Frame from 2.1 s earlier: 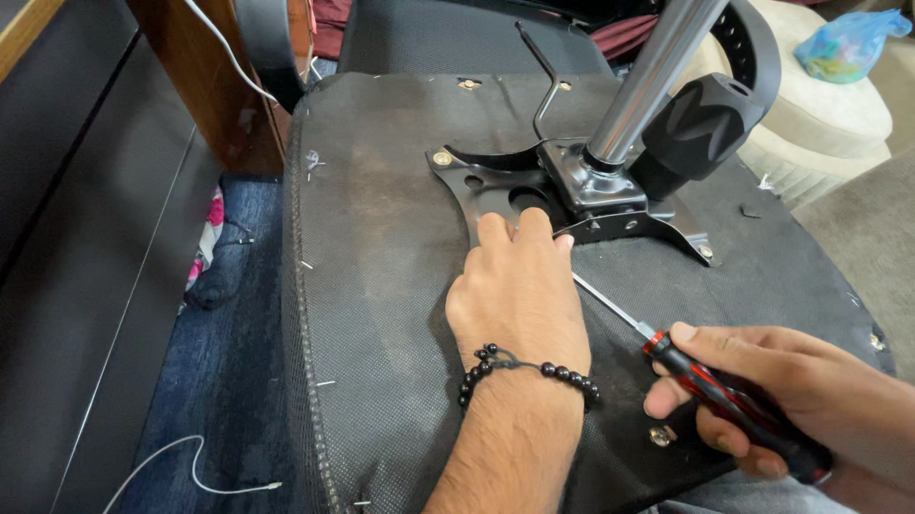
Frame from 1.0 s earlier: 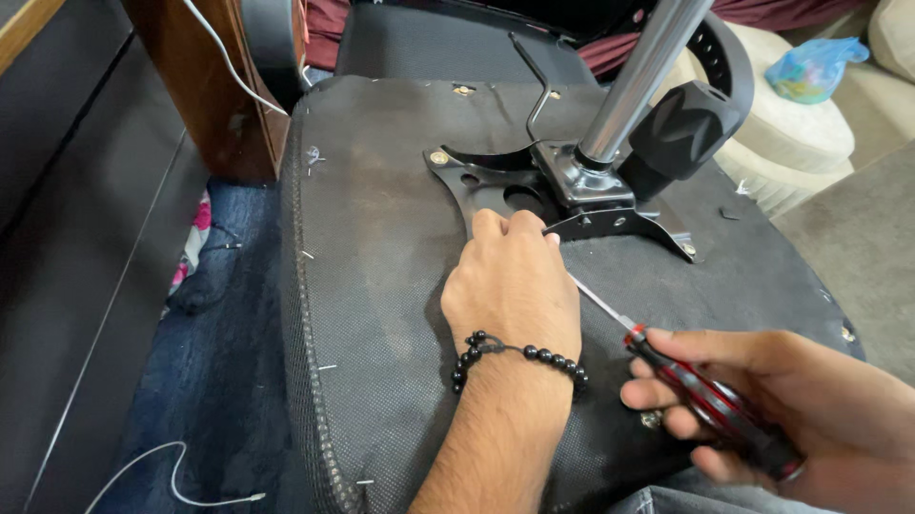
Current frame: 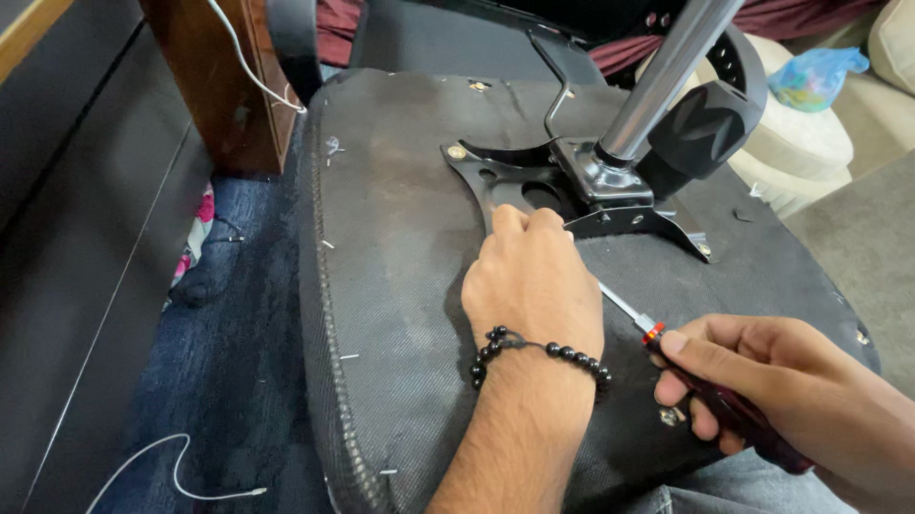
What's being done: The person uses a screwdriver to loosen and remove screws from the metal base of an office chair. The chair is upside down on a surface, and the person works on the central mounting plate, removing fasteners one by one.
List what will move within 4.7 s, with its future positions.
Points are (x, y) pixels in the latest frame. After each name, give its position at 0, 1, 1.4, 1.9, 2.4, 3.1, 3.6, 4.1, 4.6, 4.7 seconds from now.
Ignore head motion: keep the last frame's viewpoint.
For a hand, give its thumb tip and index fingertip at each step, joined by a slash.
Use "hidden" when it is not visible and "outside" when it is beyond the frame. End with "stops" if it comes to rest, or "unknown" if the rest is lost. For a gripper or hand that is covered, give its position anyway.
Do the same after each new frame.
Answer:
red and black screwdriver: (689, 368) (682, 364) (681, 366) (689, 351) (698, 345) (696, 340) (691, 354) (682, 353) (694, 346) (700, 329)
left hand: (564, 237)/(553, 239) (562, 237)/(554, 227) (567, 230)/(554, 236) (561, 253)/(551, 229) (551, 255)/(550, 226) (547, 253)/(548, 229) (549, 252)/(551, 234) (551, 246)/(552, 230) stops
right hand: (669, 341)/(684, 386) (676, 341)/(677, 382) (689, 334)/(647, 379) (676, 338)/(692, 366) (699, 306)/(676, 357) (687, 307)/(665, 356) (702, 327)/(702, 369) (663, 374)/(674, 356) (719, 326)/(682, 356) (723, 321)/(677, 330)

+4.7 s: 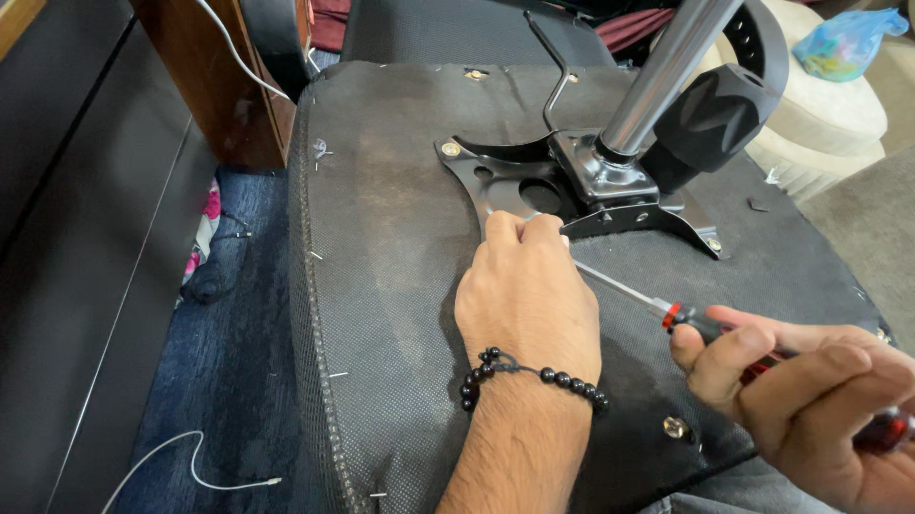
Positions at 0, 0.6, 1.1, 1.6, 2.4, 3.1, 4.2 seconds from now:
red and black screwdriver: (712, 334) (693, 372) (707, 341) (698, 369) (692, 367) (695, 368) (705, 356)
right hand: (737, 325)/(687, 337) (679, 356)/(690, 384) (718, 331)/(685, 349) (704, 333)/(672, 379) (682, 357)/(691, 396) (710, 345)/(689, 389) (704, 327)/(695, 351)

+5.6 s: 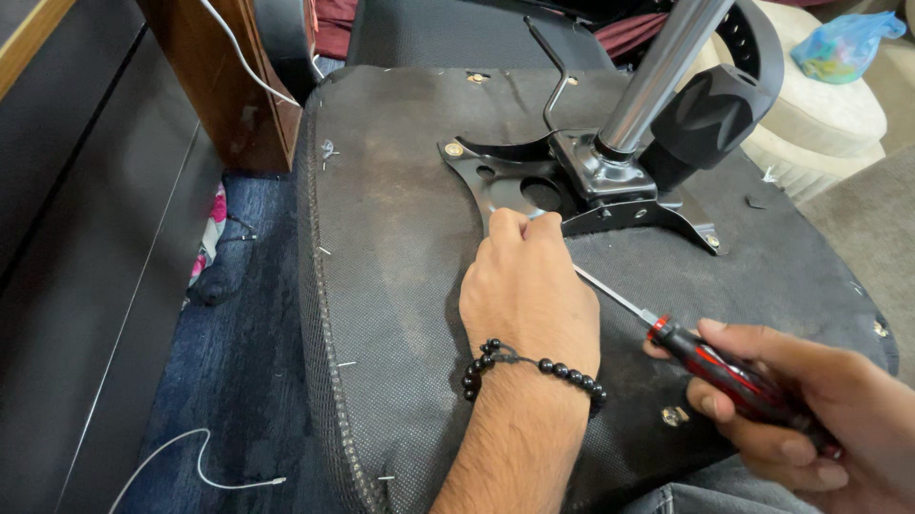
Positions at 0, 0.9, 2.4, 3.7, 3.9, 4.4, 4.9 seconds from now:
red and black screwdriver: (698, 357) (686, 359) (703, 283) (672, 343) (660, 352) (657, 330) (690, 334)
left hand: (552, 260)/(550, 227) (552, 255)/(553, 231) (553, 244)/(550, 235) (537, 245)/(542, 227) (539, 245)/(539, 226) (548, 239)/(540, 224) (554, 249)/(536, 228)
right hand: (724, 334)/(729, 415) (690, 332)/(670, 383) (713, 266)/(693, 276) (680, 316)/(618, 346) (667, 324)/(626, 346) (676, 305)/(641, 304) (681, 301)/(652, 341)

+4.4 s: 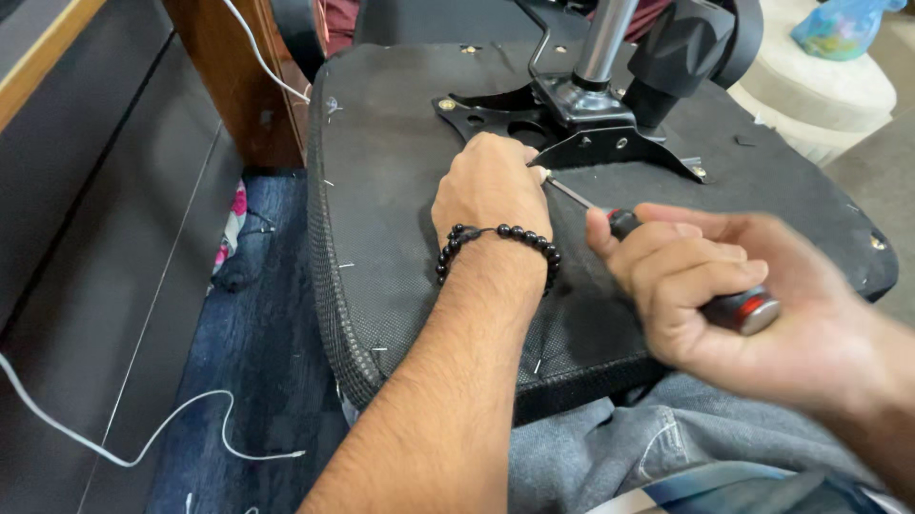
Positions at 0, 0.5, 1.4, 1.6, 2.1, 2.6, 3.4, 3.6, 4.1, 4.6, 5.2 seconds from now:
red and black screwdriver: (636, 233) (676, 249) (670, 232) (671, 239) (685, 270) (680, 259) (697, 251) (685, 248) (685, 250) (667, 254) (678, 267)
right hand: (654, 210)/(617, 206) (665, 217)/(641, 263) (646, 250)/(647, 229) (664, 262)/(658, 237) (676, 248)/(642, 245) (667, 227)/(625, 238) (752, 229)/(683, 263) (723, 233)/(664, 258) (696, 271)/(695, 257) (690, 258)/(677, 262) (707, 248)/(672, 291)

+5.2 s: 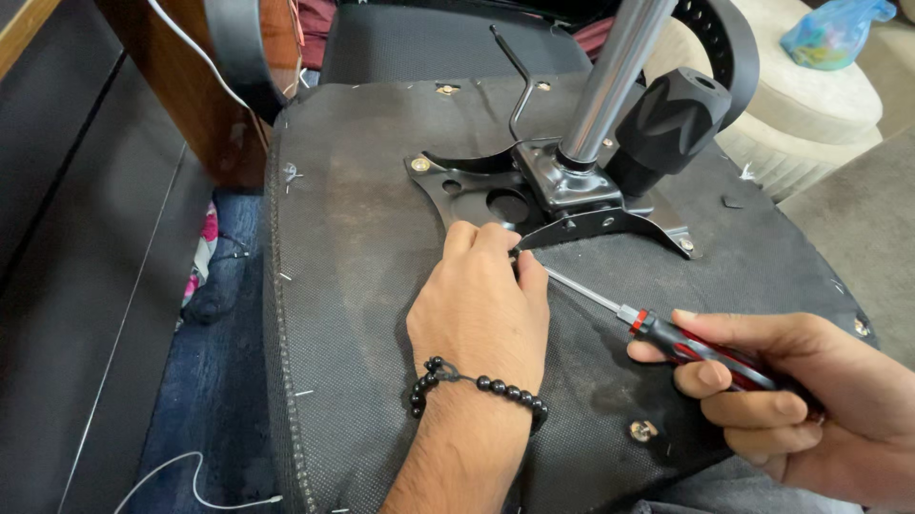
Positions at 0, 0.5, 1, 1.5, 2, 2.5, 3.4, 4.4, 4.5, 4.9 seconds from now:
red and black screwdriver: (672, 340) (674, 350) (676, 353) (676, 353) (676, 353) (674, 354) (668, 354) (674, 332) (668, 333) (661, 321)
right hand: (702, 323)/(665, 364) (692, 327)/(657, 367) (691, 327)/(661, 367) (692, 327)/(657, 369) (699, 329)/(657, 367) (695, 335)/(649, 373) (665, 355)/(675, 361) (716, 317)/(668, 362) (697, 313)/(650, 357) (680, 315)/(673, 361)

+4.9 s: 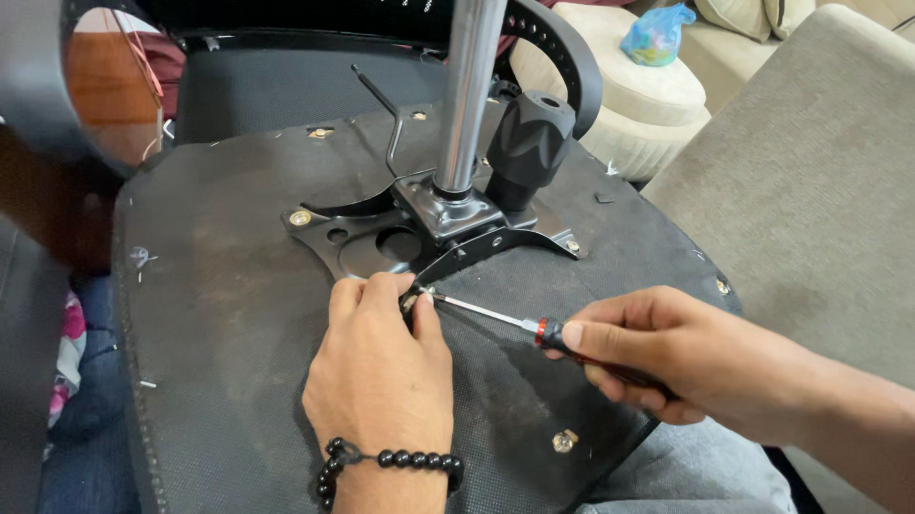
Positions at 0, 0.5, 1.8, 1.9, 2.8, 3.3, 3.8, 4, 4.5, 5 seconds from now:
red and black screwdriver: (560, 337) (560, 342) (550, 326) (571, 319) (565, 322) (570, 321) (570, 327) (569, 339) (577, 349) (561, 343)
left hand: (425, 295)/(400, 280) (425, 301)/(398, 288) (437, 305)/(420, 256) (433, 303)/(409, 254) (435, 296)/(411, 267) (430, 309)/(424, 287) (442, 301)/(428, 276) (440, 300)/(418, 282) (445, 298)/(430, 267) (441, 302)/(430, 283)
right hand: (574, 329)/(580, 372) (569, 368)/(564, 354) (559, 325)/(544, 305) (600, 287)/(564, 308) (579, 355)/(567, 312) (577, 290)/(554, 341) (573, 346)/(550, 314) (572, 365)/(551, 312) (573, 317)/(566, 376) (560, 372)/(569, 350)

